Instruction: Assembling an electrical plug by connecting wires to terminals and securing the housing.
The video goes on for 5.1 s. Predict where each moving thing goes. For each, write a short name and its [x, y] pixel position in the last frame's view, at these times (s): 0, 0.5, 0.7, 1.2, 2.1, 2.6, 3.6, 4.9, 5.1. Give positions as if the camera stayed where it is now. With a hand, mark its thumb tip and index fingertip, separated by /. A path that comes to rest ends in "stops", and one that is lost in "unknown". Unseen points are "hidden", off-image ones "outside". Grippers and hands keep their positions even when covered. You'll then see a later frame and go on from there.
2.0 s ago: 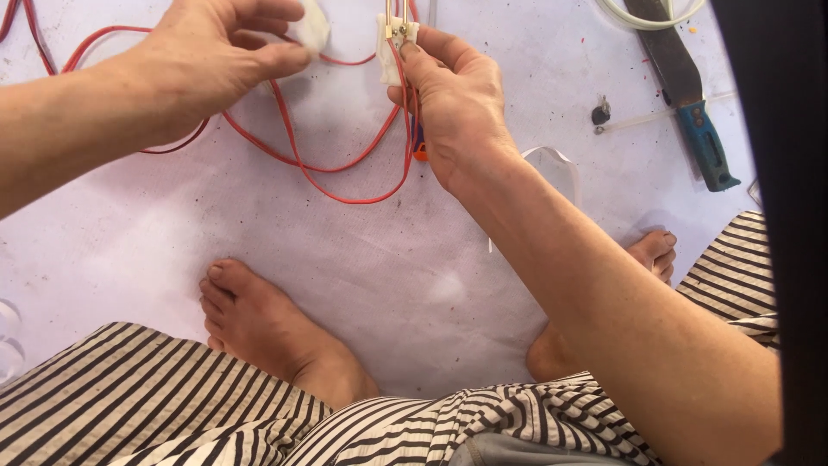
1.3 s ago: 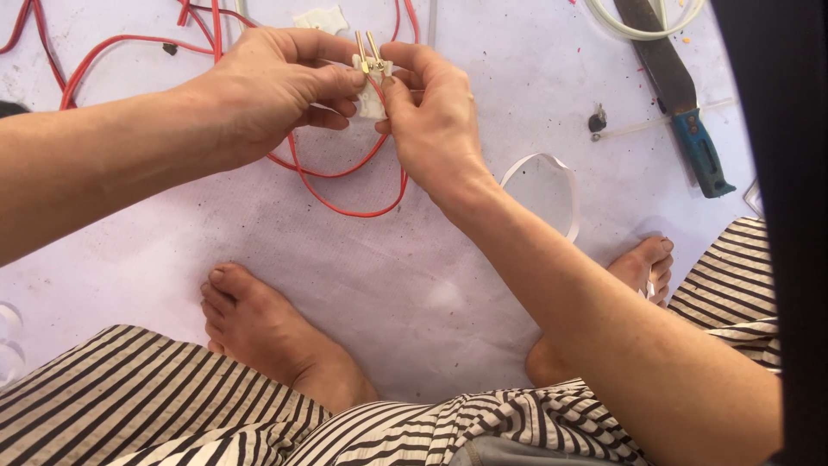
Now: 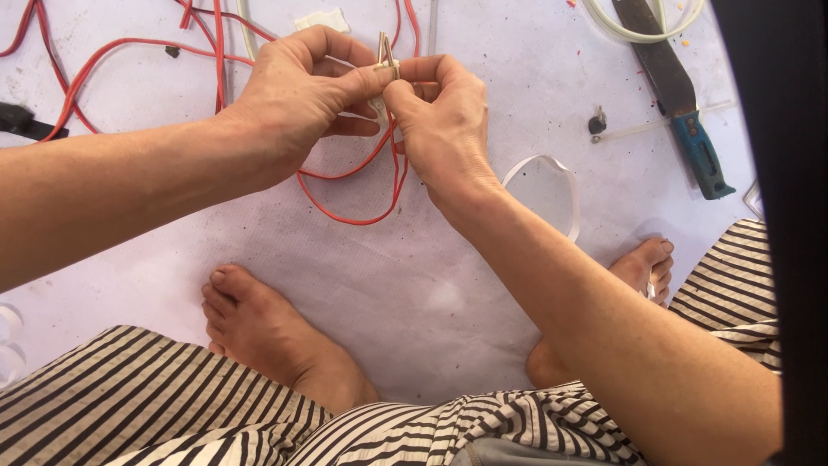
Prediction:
white plug base with brass pins: [384, 80] [373, 81] [368, 90] [372, 93] [391, 98] stops
left hand: [385, 77]/[373, 70] [372, 80]/[366, 76] [364, 78]/[362, 75] [373, 82]/[366, 76] [368, 80]/[366, 69] [362, 83]/[372, 71] [374, 63]/[371, 68] [380, 52]/[372, 66] [386, 47]/[379, 67]
right hand: [395, 90]/[395, 80] [377, 96]/[381, 85] [385, 80]/[377, 82] [385, 70]/[380, 78] [404, 69]/[397, 77] [398, 69]/[397, 74] [392, 65]/[391, 70] [397, 65]/[402, 61] [398, 64]/[400, 64]

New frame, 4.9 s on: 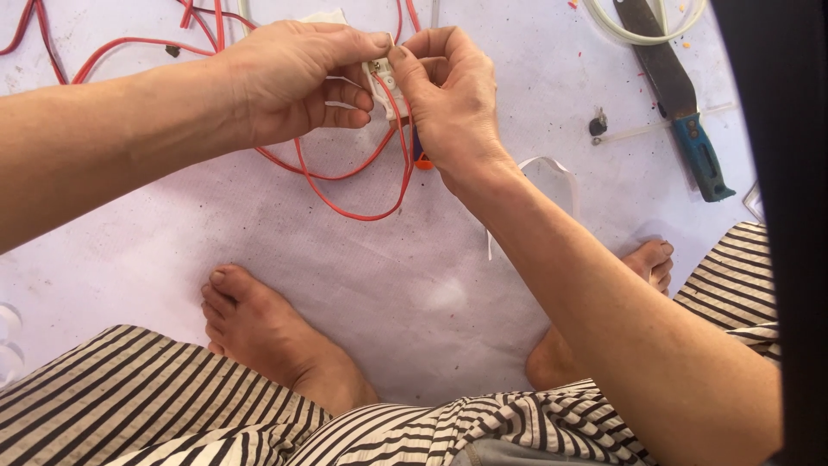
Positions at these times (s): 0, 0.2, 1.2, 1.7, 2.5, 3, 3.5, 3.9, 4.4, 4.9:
white plug base with brass pins: [387, 85] [387, 86] [371, 68] [374, 77] [399, 72] [400, 83] [384, 84] [377, 84] [363, 90] [359, 82]
white plug cover: [325, 17] [325, 17] [325, 17] [325, 17] [305, 7] [345, 38] [379, 76] [373, 79] [358, 85] [354, 79]
left hand: [380, 44]/[371, 58] [386, 39]/[379, 60] [370, 28]/[370, 39] [372, 35]/[375, 51] [320, 24]/[317, 35] [331, 29]/[349, 22] [354, 74]/[338, 57] [347, 80]/[360, 75] [334, 79]/[357, 74] [335, 71]/[353, 64]
right hand: [397, 58]/[402, 55] [398, 56]/[400, 57] [379, 53]/[379, 72] [380, 66]/[384, 81] [403, 60]/[402, 75] [400, 72]/[404, 86] [393, 86]/[390, 81] [385, 101]/[379, 80] [372, 95]/[365, 84] [392, 53]/[361, 72]

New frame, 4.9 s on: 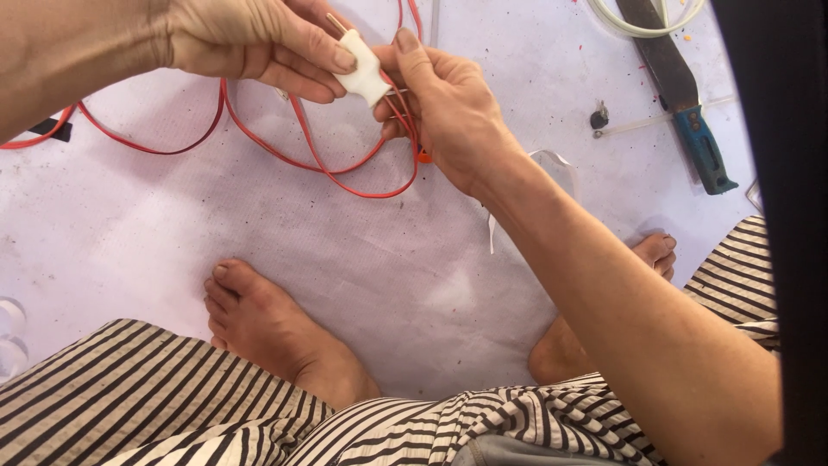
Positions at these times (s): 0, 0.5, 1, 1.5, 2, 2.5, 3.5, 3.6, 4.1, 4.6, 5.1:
white plug base with brass pins: [364, 73] [366, 44] [356, 30] [362, 50] [340, 58] [348, 44] [348, 25] [351, 28] [340, 35] [344, 29] [343, 51]
white plug cover: [360, 69] [364, 51] [360, 42] [367, 65] [339, 52] [347, 39] [352, 37] [354, 41] [342, 45] [346, 42] [344, 62]
left hand: [339, 62]/[357, 54] [361, 57]/[346, 34] [356, 50]/[365, 23] [363, 73]/[379, 41] [319, 47]/[330, 45] [322, 33]/[330, 37] [348, 46]/[344, 33] [344, 52]/[355, 29] [355, 57]/[356, 34] [344, 61]/[348, 22] [339, 74]/[340, 58]
right hand: [398, 42]/[367, 62] [381, 66]/[372, 37] [383, 61]/[373, 22] [393, 45]/[372, 46] [360, 88]/[358, 62] [357, 69]/[380, 43] [361, 69]/[357, 43] [356, 71]/[349, 44] [342, 72]/[351, 65] [347, 74]/[338, 66] [342, 88]/[334, 53]

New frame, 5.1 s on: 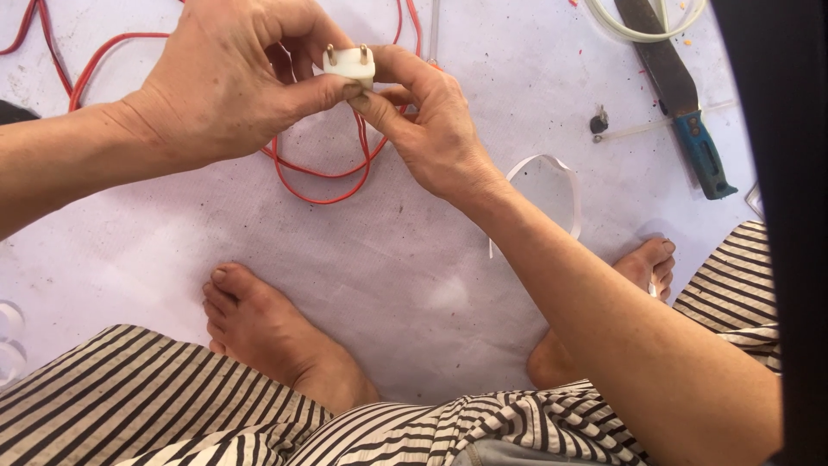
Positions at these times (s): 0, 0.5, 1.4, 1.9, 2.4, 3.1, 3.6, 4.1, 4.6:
white plug base with brass pins: [347, 61] [344, 75] [345, 66] [336, 79] [339, 97] [347, 93] [344, 95] [331, 99] [333, 121]
white plug cover: [348, 73] [346, 87] [347, 74] [336, 70] [340, 88] [349, 86] [346, 87] [335, 93] [337, 116]
left hand: [343, 84]/[344, 68] [355, 103]/[342, 86] [353, 72]/[337, 80] [336, 46]/[331, 71] [346, 72]/[337, 93] [353, 68]/[327, 104] [347, 69]/[337, 98] [343, 63]/[335, 112] [348, 84]/[339, 136]
right hand: [346, 98]/[338, 63] [348, 110]/[346, 87] [346, 101]/[342, 105] [386, 58]/[338, 115] [364, 73]/[348, 130] [368, 77]/[379, 118] [366, 71]/[373, 122] [357, 82]/[325, 134] [353, 100]/[324, 141]

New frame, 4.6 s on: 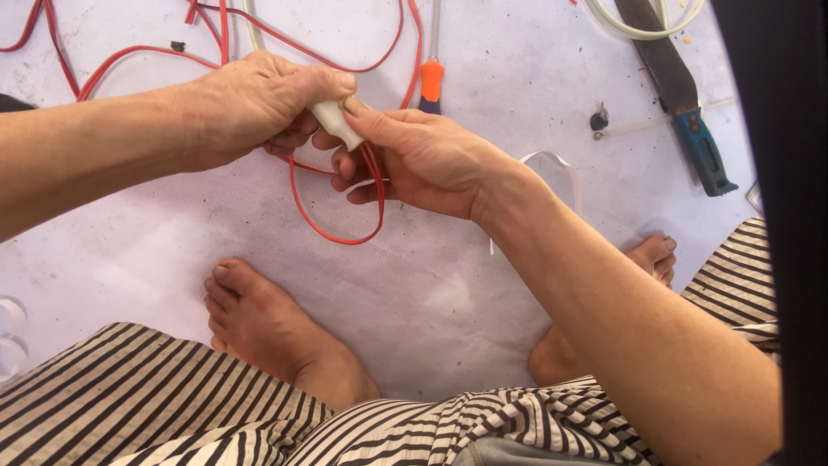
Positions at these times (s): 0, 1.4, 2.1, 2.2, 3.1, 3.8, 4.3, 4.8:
white plug base with brass pins: [333, 123] [340, 103] [333, 101] [332, 103] [337, 98] [338, 95] [323, 108] [328, 96]
white plug cover: [336, 118] [340, 112] [334, 106] [334, 108] [337, 106] [340, 100] [326, 104] [332, 90]
left hand: [347, 85]/[338, 137] [337, 125]/[350, 112] [332, 60]/[334, 69] [333, 67]/[334, 73] [334, 100]/[330, 92] [333, 80]/[337, 99] [339, 69]/[323, 120] [336, 51]/[333, 108]
right hand: [352, 101]/[324, 142] [350, 132]/[353, 122] [340, 117]/[323, 143] [339, 121]/[325, 150] [344, 122]/[333, 114] [353, 94]/[344, 135] [346, 88]/[331, 144] [358, 68]/[336, 141]

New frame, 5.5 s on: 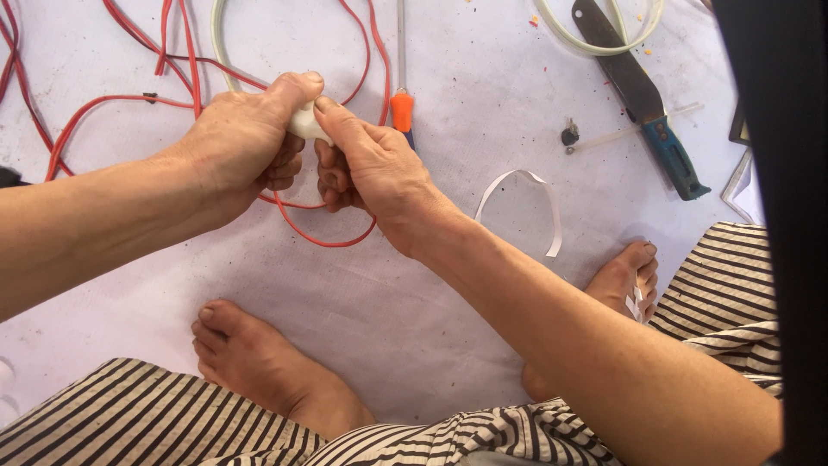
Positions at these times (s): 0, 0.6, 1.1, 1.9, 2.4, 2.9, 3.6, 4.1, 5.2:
white plug base with brass pins: [307, 124] [309, 143] [297, 134] [309, 174] [301, 166] [300, 167] [294, 163] [291, 166] [313, 192]
white plug cover: [308, 119] [311, 138] [300, 129] [311, 170] [303, 162] [303, 163] [297, 159] [293, 162] [314, 187]
red electrical cable: [298, 206] [291, 203] [290, 202] [291, 200] [292, 202] [290, 200] [291, 199] [295, 201] [297, 241]
left hand: [307, 83]/[311, 134] [310, 100]/[313, 158] [311, 91]/[306, 145] [305, 154]/[315, 164] [296, 141]/[310, 139] [294, 138]/[307, 141] [321, 117]/[288, 174] [303, 139]/[299, 171] [331, 163]/[318, 191]
right hand: [324, 99]/[329, 164] [319, 98]/[309, 181] [309, 107]/[312, 178] [318, 161]/[308, 199] [315, 158]/[302, 199] [315, 155]/[302, 199] [305, 151]/[304, 196] [304, 158]/[308, 203] [313, 180]/[318, 199]

